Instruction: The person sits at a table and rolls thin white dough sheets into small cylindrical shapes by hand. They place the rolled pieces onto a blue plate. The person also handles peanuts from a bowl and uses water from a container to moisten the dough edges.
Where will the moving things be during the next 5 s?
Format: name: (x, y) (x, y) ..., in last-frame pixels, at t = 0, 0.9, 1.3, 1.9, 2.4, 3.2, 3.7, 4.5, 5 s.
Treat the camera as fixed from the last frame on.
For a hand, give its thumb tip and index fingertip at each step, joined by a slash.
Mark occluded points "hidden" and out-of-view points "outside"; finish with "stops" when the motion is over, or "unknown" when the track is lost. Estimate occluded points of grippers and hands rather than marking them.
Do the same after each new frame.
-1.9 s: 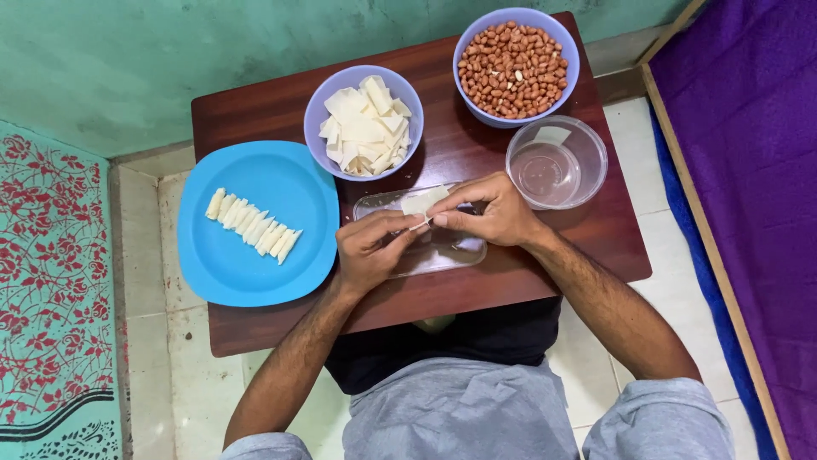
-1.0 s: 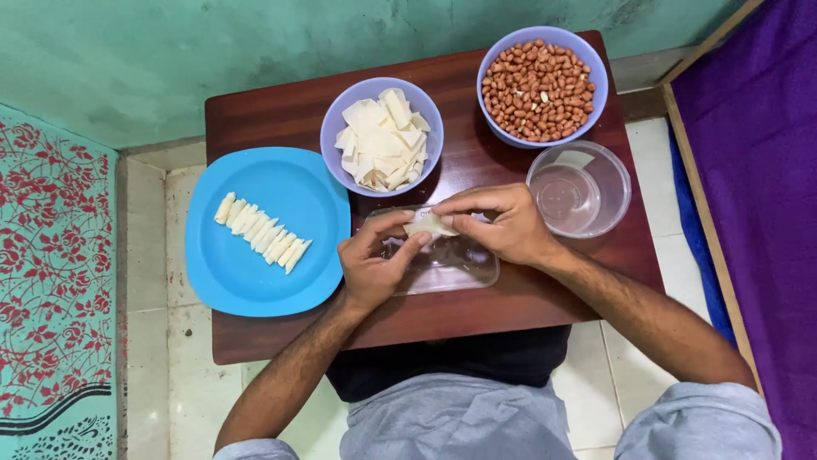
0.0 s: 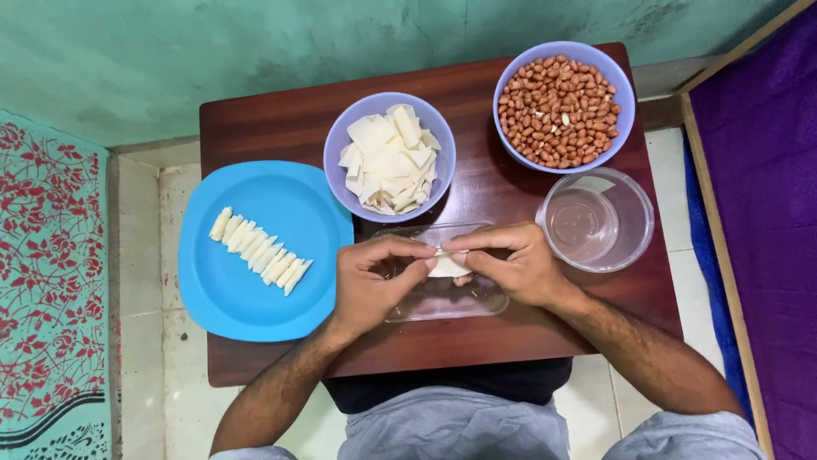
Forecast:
thin white dough sheet: (448, 264) (448, 263) (447, 273) (449, 273) (443, 258) (441, 269) (442, 266) (440, 248) (443, 260)
left hand: (430, 260)/(431, 252) (432, 264)/(425, 250) (436, 258)/(434, 248) (432, 258)/(433, 249) (438, 260)/(426, 235) (436, 254)/(432, 245) (430, 252)/(431, 241) (422, 250)/(411, 245) (433, 252)/(433, 240)
right hand: (458, 261)/(448, 252) (463, 246)/(456, 237) (446, 259)/(443, 245) (453, 253)/(445, 248) (450, 250)/(445, 241) (446, 263)/(440, 227) (449, 258)/(443, 235) (456, 246)/(452, 235) (453, 253)/(446, 247)

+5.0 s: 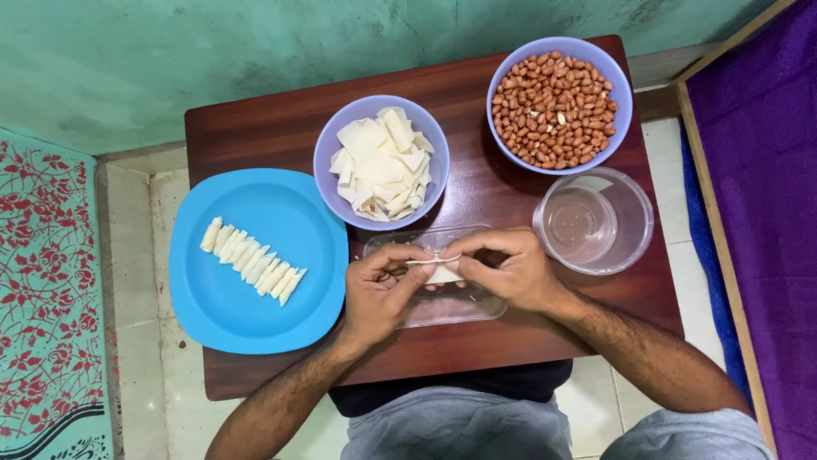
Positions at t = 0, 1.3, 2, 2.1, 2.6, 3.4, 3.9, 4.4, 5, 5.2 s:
thin white dough sheet: (440, 270) (440, 265) (442, 268) (442, 268) (444, 261) (440, 257) (444, 264) (440, 250) stops
left hand: (430, 262)/(431, 250) (428, 271)/(425, 239) (437, 263)/(439, 252) (438, 263)/(439, 252) (436, 264)/(429, 248) (431, 258)/(425, 241) (439, 264)/(433, 254) (431, 259)/(428, 249) (447, 280)/(440, 255) (447, 281)/(434, 251)
right hand: (451, 262)/(444, 256) (463, 259)/(455, 255) (449, 262)/(445, 254) (449, 263)/(446, 257) (457, 249)/(448, 241) (450, 271)/(449, 231) (452, 266)/(447, 227) (457, 251)/(450, 245) (447, 269)/(444, 246) (450, 269)/(445, 237)

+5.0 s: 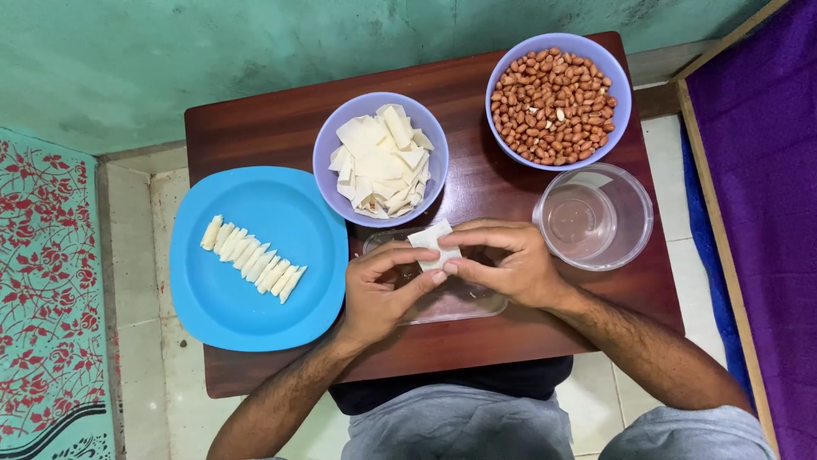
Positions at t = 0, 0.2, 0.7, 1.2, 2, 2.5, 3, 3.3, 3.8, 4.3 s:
thin white dough sheet: (434, 245) (435, 245) (440, 255) (443, 258) (457, 275) (460, 263) (440, 264) (439, 267) (450, 276) (450, 298)
left hand: (447, 275)/(439, 250) (446, 276)/(433, 247) (429, 263)/(424, 252) (422, 260)/(410, 242) (427, 273)/(425, 251) (423, 270)/(421, 241) (424, 251)/(421, 283) (416, 253)/(420, 266) (429, 269)/(428, 275) (438, 271)/(441, 289)
right hand: (446, 265)/(443, 241) (449, 265)/(444, 233) (450, 268)/(444, 233) (455, 263)/(445, 235) (453, 252)/(437, 226) (459, 239)/(453, 209) (440, 278)/(443, 268) (442, 271)/(454, 297) (454, 261)/(463, 294) (450, 276)/(465, 303)

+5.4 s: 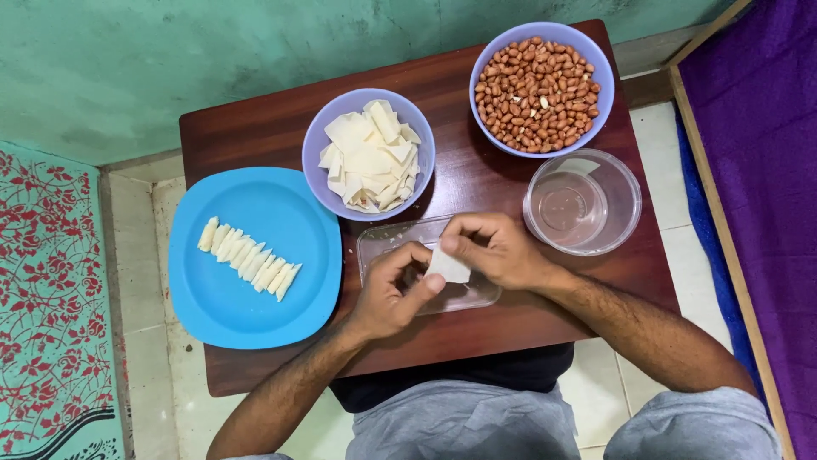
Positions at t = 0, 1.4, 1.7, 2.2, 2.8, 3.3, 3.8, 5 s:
thin white dough sheet: (448, 264) (440, 287) (431, 278) (441, 275) (432, 277) (431, 277) (436, 275) (442, 260)
left hand: (445, 277)/(437, 277) (427, 261)/(427, 279) (411, 251)/(418, 269) (426, 258)/(427, 266) (408, 267)/(395, 258) (433, 292)/(423, 283) (437, 299)/(427, 284) (509, 111)/(512, 101)
right hand: (438, 239)/(443, 257) (435, 276)/(437, 268) (437, 256)/(427, 250) (435, 266)/(440, 269) (429, 261)/(436, 265) (436, 280)/(433, 265) (444, 301)/(447, 281) (546, 110)/(540, 96)

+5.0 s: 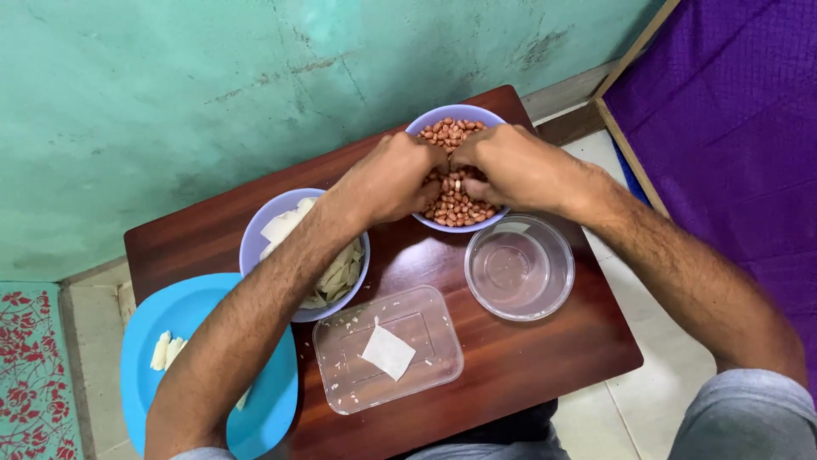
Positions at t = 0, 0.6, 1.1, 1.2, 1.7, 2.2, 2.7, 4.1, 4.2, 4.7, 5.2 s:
left hand: (434, 188)/(435, 177) (437, 185)/(441, 173) (436, 204)/(442, 169) (435, 207)/(449, 175) (464, 201)/(466, 169) (430, 187)/(430, 181) (420, 179)/(407, 169) (425, 181)/(421, 173) (429, 185)/(428, 174) (428, 196)/(423, 186) (443, 209)/(438, 203)
right hand: (464, 186)/(457, 173) (470, 164)/(463, 160) (496, 184)/(484, 175) (484, 192)/(473, 177) (479, 150)/(467, 150) (508, 166)/(501, 164) (492, 148)/(484, 150) (472, 209)/(461, 192) (465, 201)/(466, 192) (469, 201)/(463, 199) (472, 179)/(473, 180)

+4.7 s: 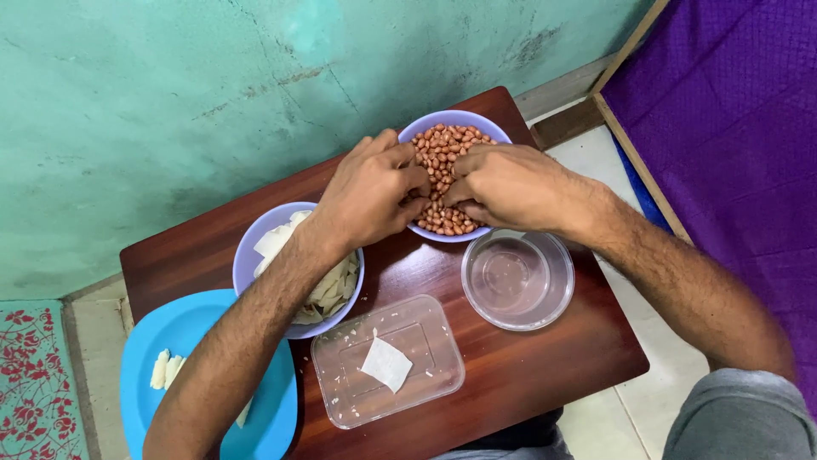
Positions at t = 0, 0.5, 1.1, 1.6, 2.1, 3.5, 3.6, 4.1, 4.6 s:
thin white dough sheet: (387, 365) (387, 365) (387, 365) (387, 365) (387, 365) (384, 377) (381, 367) (373, 357) (374, 360)
left hand: (423, 206)/(417, 195) (438, 220)/(433, 213) (424, 195)/(435, 186) (389, 172)/(406, 151) (385, 183)/(409, 168) (390, 395)/(380, 390) (386, 386)/(376, 381) (374, 379)/(372, 373) (374, 386)/(373, 381)
right hand: (464, 210)/(458, 207) (465, 189)/(467, 190) (472, 169)/(465, 162) (469, 190)/(463, 182) (461, 179)/(457, 172) (390, 381)/(388, 377) (389, 375)/(390, 371) (388, 377)/(392, 374) (388, 382)/(394, 380)

